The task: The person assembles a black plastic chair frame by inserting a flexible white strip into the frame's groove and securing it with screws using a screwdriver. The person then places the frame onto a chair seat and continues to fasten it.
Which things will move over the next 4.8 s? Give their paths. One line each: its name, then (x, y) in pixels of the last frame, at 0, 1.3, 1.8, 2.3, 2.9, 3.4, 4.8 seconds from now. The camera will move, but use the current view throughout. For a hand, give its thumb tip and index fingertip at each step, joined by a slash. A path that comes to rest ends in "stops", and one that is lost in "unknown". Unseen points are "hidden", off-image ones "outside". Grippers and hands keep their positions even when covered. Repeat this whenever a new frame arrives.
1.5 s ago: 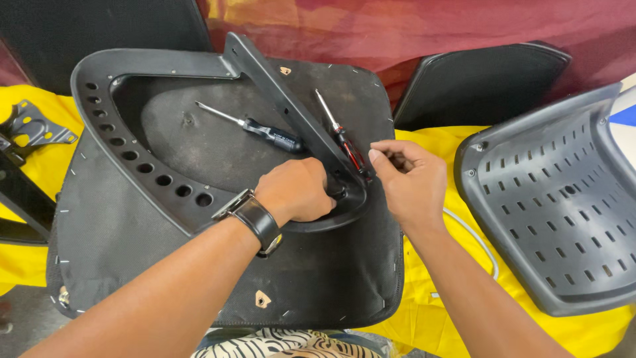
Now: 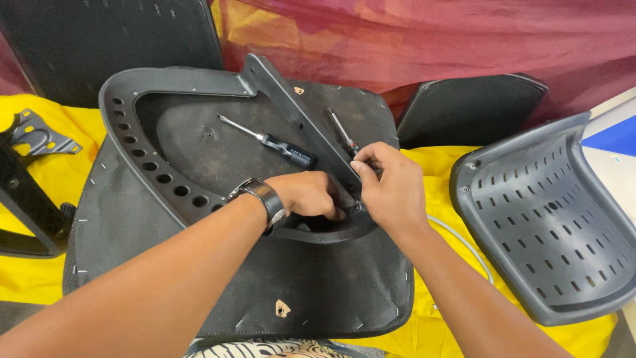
small metal screw: (355, 165) hidden (349, 207) hidden hidden hidden (348, 206)
left hand: (339, 218)/(340, 206) (341, 216)/(350, 207) (342, 213)/(350, 204) (337, 213)/(346, 204) (339, 210)/(346, 204) (344, 209)/(341, 209) (348, 202)/(341, 202)
right hand: (356, 165)/(360, 161) (357, 212)/(351, 205) (359, 211)/(354, 202) (350, 218)/(352, 216) (355, 211)/(363, 218) (348, 223)/(348, 215) (444, 231)/(441, 229)

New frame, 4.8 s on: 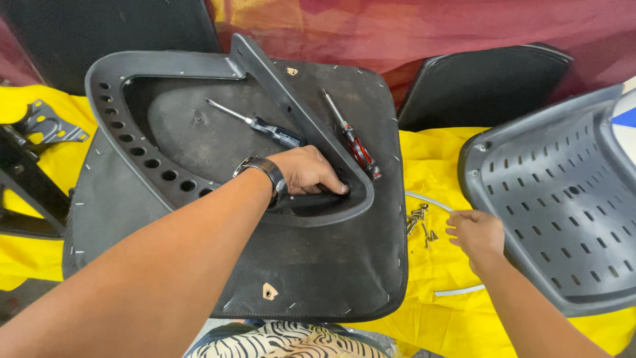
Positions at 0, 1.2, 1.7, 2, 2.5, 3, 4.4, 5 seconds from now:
red and black screwdriver: (350, 134) (379, 128) (427, 147) (417, 154) (417, 163) (419, 162) (398, 149) (387, 149)
left hand: (345, 188)/(340, 188) (340, 193)/(340, 192) (339, 201)/(344, 192) (338, 197)/(345, 190) (338, 194)/(344, 188) (345, 191)/(345, 188) (338, 190)/(341, 187) (340, 192)/(343, 188)
right hand: (454, 217)/(451, 216) (391, 140)/(396, 133) (466, 102)/(472, 108) (439, 118)/(447, 121) (442, 135)/(450, 135) (442, 133)/(450, 134) (397, 138)/(426, 124) (385, 129)/(423, 125)

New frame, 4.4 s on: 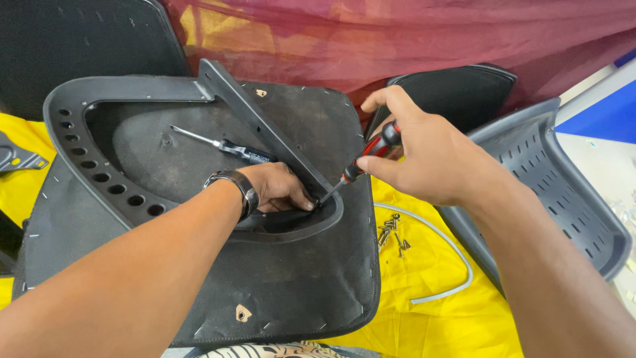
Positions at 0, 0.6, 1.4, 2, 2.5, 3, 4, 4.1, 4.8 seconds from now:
red and black screwdriver: (362, 163) (351, 163) (354, 165) (361, 171) (373, 182) (358, 188) (380, 217) (378, 215) (372, 205)
right hand: (358, 154)/(384, 139) (348, 145)/(382, 141) (336, 153)/(355, 117) (358, 159)/(385, 152) (387, 194)/(394, 168) (361, 185)/(379, 167) (393, 240)/(394, 210) (391, 240)/(392, 210) (371, 223)/(393, 194)

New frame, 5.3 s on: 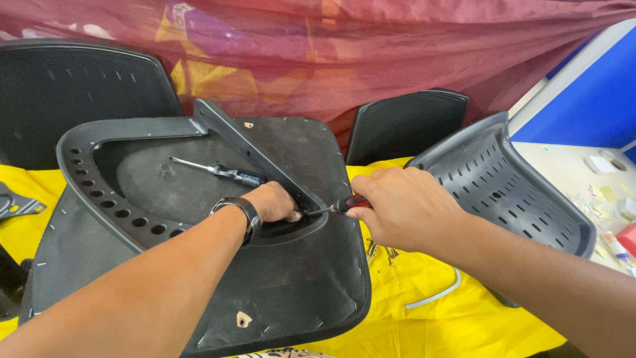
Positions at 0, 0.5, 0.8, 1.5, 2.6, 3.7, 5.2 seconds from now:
red and black screwdriver: (344, 205) (344, 203) (349, 205) (352, 198) (344, 205) (334, 197) (337, 188)
right hand: (351, 216)/(368, 199) (351, 214)/(370, 197) (359, 216)/(368, 191) (359, 206)/(365, 192) (343, 221)/(368, 202) (337, 203)/(347, 185) (346, 190)/(349, 174)

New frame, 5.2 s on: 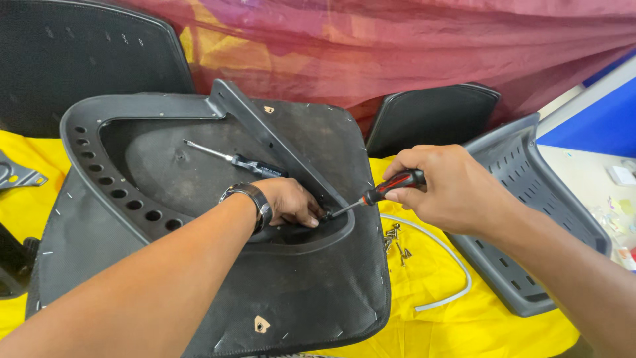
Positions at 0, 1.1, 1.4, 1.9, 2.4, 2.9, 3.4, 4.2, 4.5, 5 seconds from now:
red and black screwdriver: (378, 193) (384, 196) (383, 140) (324, 156) (317, 145) (244, 199) (244, 212) (233, 206) (238, 197) (242, 197)
left hand: (316, 225)/(327, 214) (319, 223)/(327, 212) (320, 227)/(326, 214) (294, 239)/(288, 224) (236, 235)/(223, 220) (232, 229)/(215, 213) (227, 225)/(198, 220) (162, 197)/(151, 200) (157, 200)/(149, 205) (176, 212)/(162, 221)
right hand: (388, 196)/(391, 177) (381, 197)/(399, 194) (404, 143)/(401, 141) (330, 175)/(329, 153) (323, 166)/(331, 155) (246, 211)/(255, 196) (249, 181)/(253, 160) (228, 221)/(230, 215) (232, 212)/(236, 205) (235, 210)/(237, 194)

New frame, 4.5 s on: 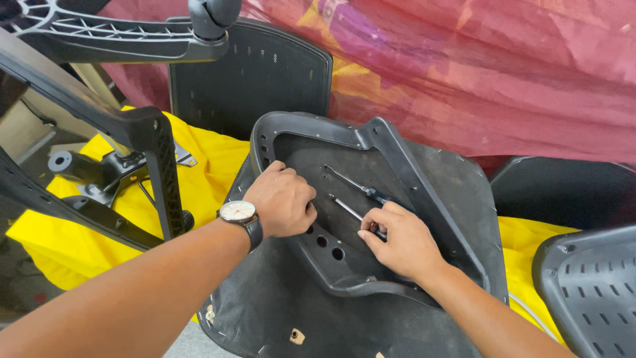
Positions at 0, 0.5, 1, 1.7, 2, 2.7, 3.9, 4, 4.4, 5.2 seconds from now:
red and black screwdriver: (368, 223) (369, 223) (367, 223) (367, 224) (366, 223) (362, 224) (363, 223) (362, 222) (360, 219) (355, 219)
left hand: (307, 208)/(296, 209) (320, 222)/(304, 226) (308, 211)/(297, 209) (315, 213)/(302, 215) (310, 210)/(296, 216) (305, 213)/(289, 216) (286, 177)/(273, 122) (281, 174)/(290, 116) (280, 148)/(288, 118) (293, 151)/(294, 128)
right hand: (362, 235)/(366, 229) (364, 234)/(367, 219) (360, 234)/(366, 219) (360, 236)/(366, 220) (360, 235)/(366, 219) (355, 235)/(362, 221) (354, 241)/(356, 219) (354, 240)/(352, 220) stops

